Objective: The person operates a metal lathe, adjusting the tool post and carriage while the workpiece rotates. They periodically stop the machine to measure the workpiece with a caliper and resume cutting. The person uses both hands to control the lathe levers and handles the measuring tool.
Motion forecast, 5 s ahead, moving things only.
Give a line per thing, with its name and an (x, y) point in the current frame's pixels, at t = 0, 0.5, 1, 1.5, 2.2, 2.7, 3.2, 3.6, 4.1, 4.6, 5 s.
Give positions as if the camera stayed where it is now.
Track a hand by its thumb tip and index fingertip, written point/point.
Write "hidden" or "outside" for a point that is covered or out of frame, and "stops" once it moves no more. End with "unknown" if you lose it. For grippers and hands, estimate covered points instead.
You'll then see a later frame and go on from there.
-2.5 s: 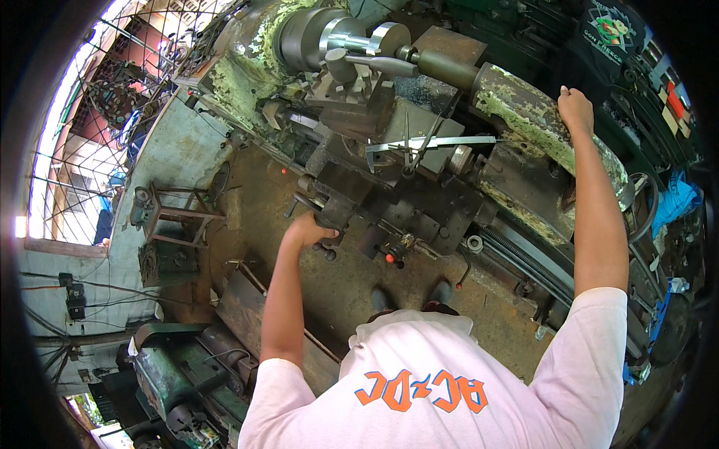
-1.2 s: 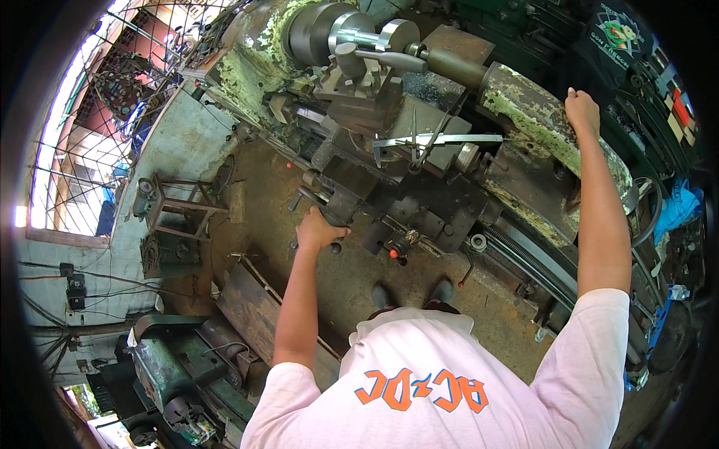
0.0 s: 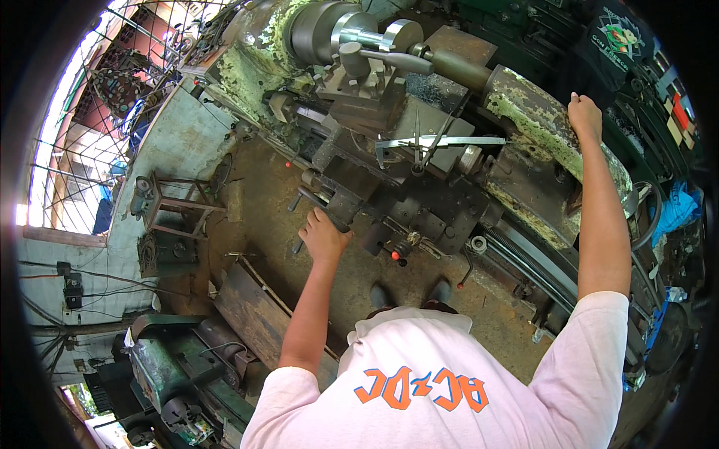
left hand: (350, 234)/(315, 210) (349, 234)/(317, 209) (333, 232)/(321, 214) (334, 229)/(328, 216) (340, 234)/(319, 212) stops

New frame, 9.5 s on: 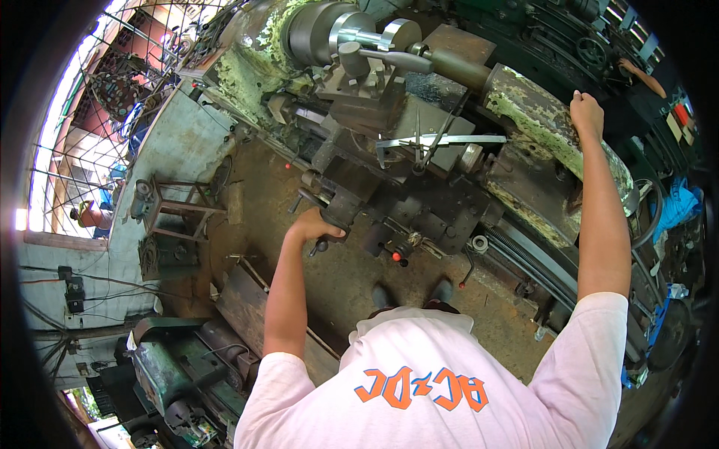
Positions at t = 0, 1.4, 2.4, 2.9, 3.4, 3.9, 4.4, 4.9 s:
right hand: (576, 91)/(578, 99) (576, 91)/(579, 100) (418, 290)/(415, 274) (396, 268)/(409, 255) (398, 286)/(403, 282) (399, 280)/(402, 275) (404, 279)/(411, 272) (398, 282)/(398, 269)

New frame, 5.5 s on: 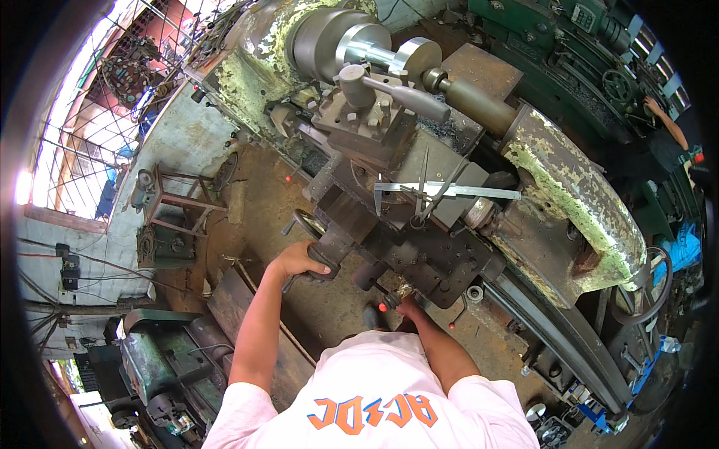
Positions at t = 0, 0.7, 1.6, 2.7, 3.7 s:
left hand: (326, 272)/(321, 249) (332, 274)/(313, 245) (334, 277)/(306, 245) stops
right hand: (390, 310)/(392, 297) (388, 303)/(392, 298) (377, 340)/(378, 330) (364, 298)/(372, 299) (363, 299)/(374, 299)

